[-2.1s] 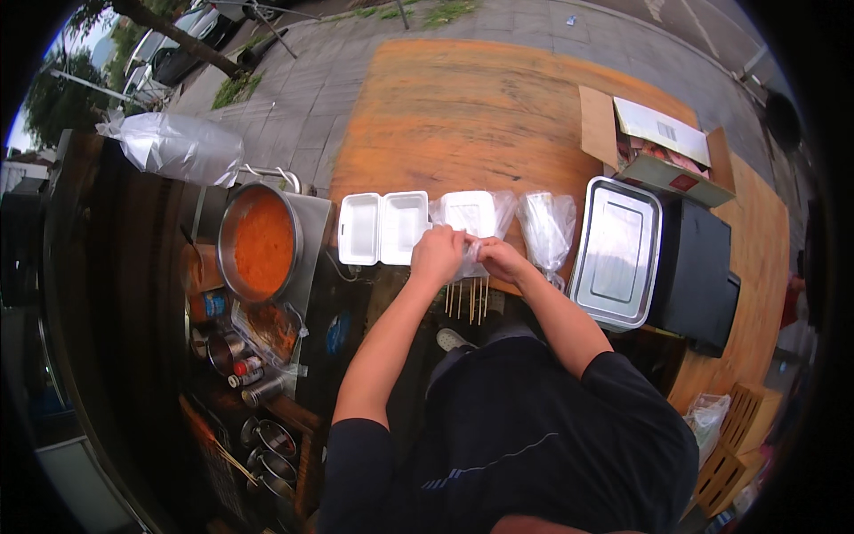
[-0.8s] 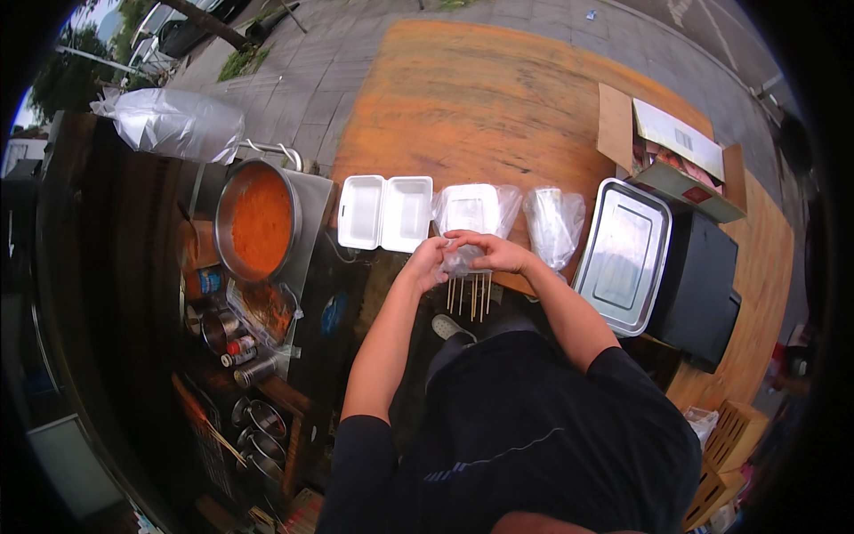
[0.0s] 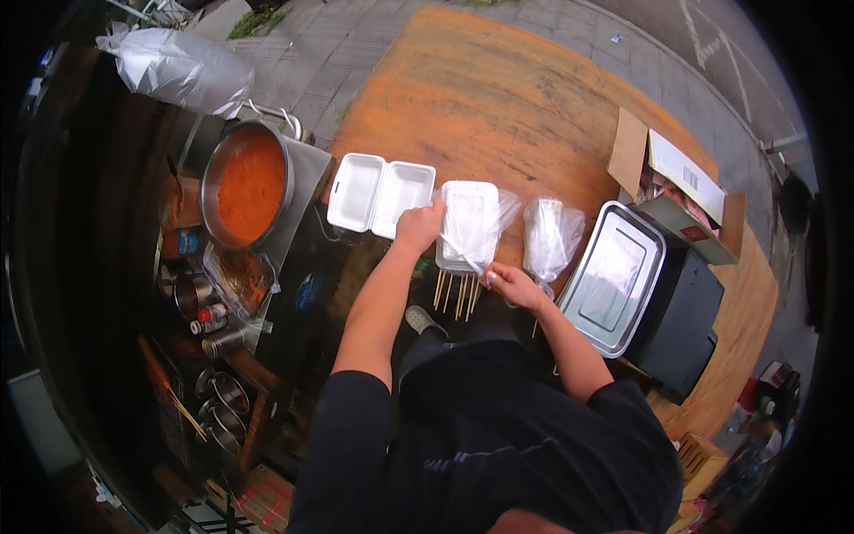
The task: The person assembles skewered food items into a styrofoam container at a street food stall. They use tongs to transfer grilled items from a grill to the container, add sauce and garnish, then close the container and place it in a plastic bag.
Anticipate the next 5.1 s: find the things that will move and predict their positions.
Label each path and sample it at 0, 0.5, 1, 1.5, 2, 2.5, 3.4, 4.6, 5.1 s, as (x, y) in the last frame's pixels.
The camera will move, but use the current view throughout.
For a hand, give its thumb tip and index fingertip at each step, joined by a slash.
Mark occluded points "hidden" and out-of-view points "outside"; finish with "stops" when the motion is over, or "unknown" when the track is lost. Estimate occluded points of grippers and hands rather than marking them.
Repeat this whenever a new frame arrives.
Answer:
closed foam box of skewers in clear plastic bag: (470, 224) (466, 216) (466, 213) (464, 215) (467, 213) (464, 214) (462, 220) (616, 253) (625, 275)
left hand: (446, 210)/(435, 212) (454, 254)/(461, 245) (452, 235)/(440, 233) (448, 244)/(445, 241) (453, 241)/(451, 246) (448, 240)/(448, 248) (436, 248)/(429, 244) (383, 323)/(385, 322) (390, 313)/(387, 305)
right hand: (485, 277)/(483, 284) (451, 234)/(448, 235) (461, 204)/(454, 209) (462, 253)/(464, 231) (460, 253)/(461, 246) (453, 249)/(458, 245) (473, 248)/(484, 241) (624, 294)/(623, 281) (649, 294)/(655, 288)

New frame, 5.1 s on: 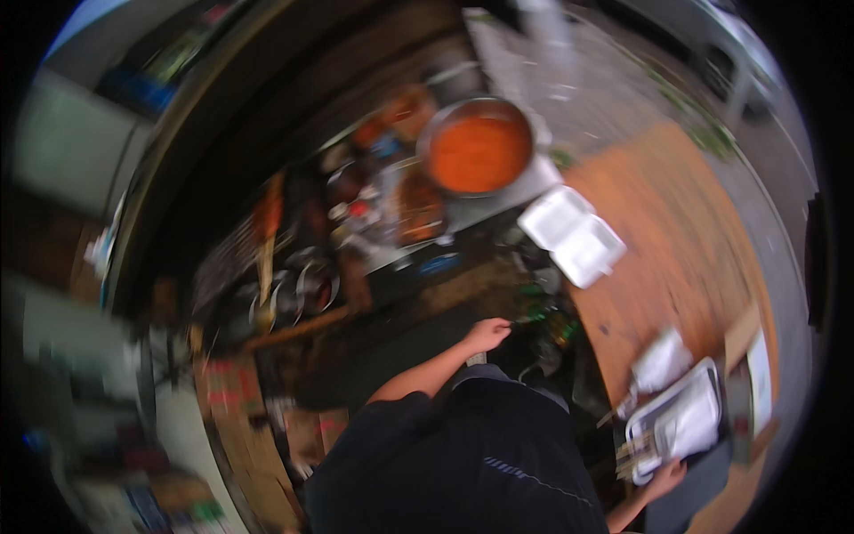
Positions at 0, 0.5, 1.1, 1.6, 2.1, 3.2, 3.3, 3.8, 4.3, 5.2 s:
bunch of grilled skewers: (270, 216) (254, 221) (274, 212) (267, 212) (266, 197) (576, 239) (575, 242) (569, 238) (580, 251) (580, 251)
red sausage skewer: hidden (261, 221) (260, 221) (273, 214) (276, 208) (595, 258) (594, 257) (594, 259) stops
left hand: (507, 331)/(507, 324) (271, 284)/(269, 279) (287, 258)/(294, 258) (279, 254)/(288, 255) (281, 252)/(288, 245) (530, 284)/(532, 288) (528, 286)/(529, 290) (523, 282)/(528, 283) (535, 295)/(534, 300) (535, 272)/(535, 277)
right hand: (683, 453)/(688, 453) (484, 309)/(486, 297) (272, 284)/(277, 286) (269, 266)/(273, 276) (277, 255)/(279, 251) (560, 290)/(560, 291) (559, 291)/(560, 292) (558, 293)/(558, 294) (557, 294)/(556, 296) (555, 294)/(555, 301)

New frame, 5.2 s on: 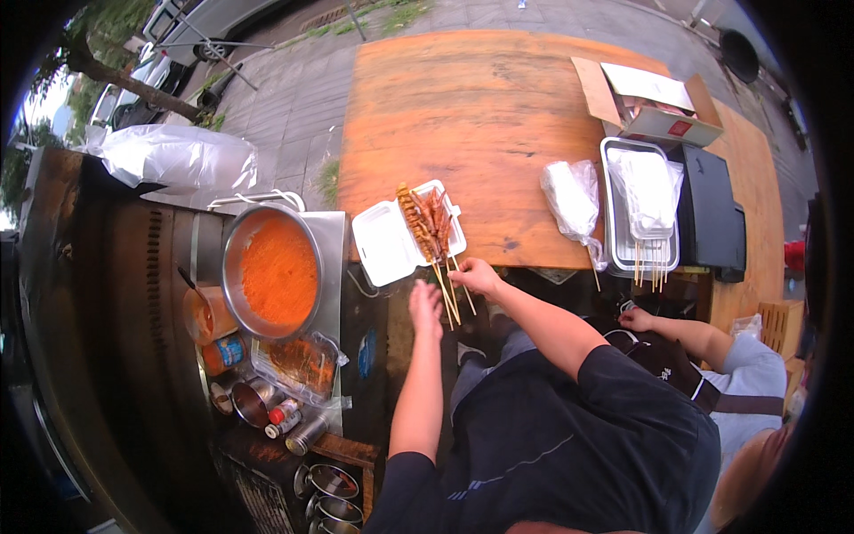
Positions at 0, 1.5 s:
red sausage skewer: (442, 220) (518, 206)
left hand: (418, 282)/(424, 281) (456, 333)/(444, 318)
right hand: (450, 273)/(457, 275) (563, 254)/(561, 263)

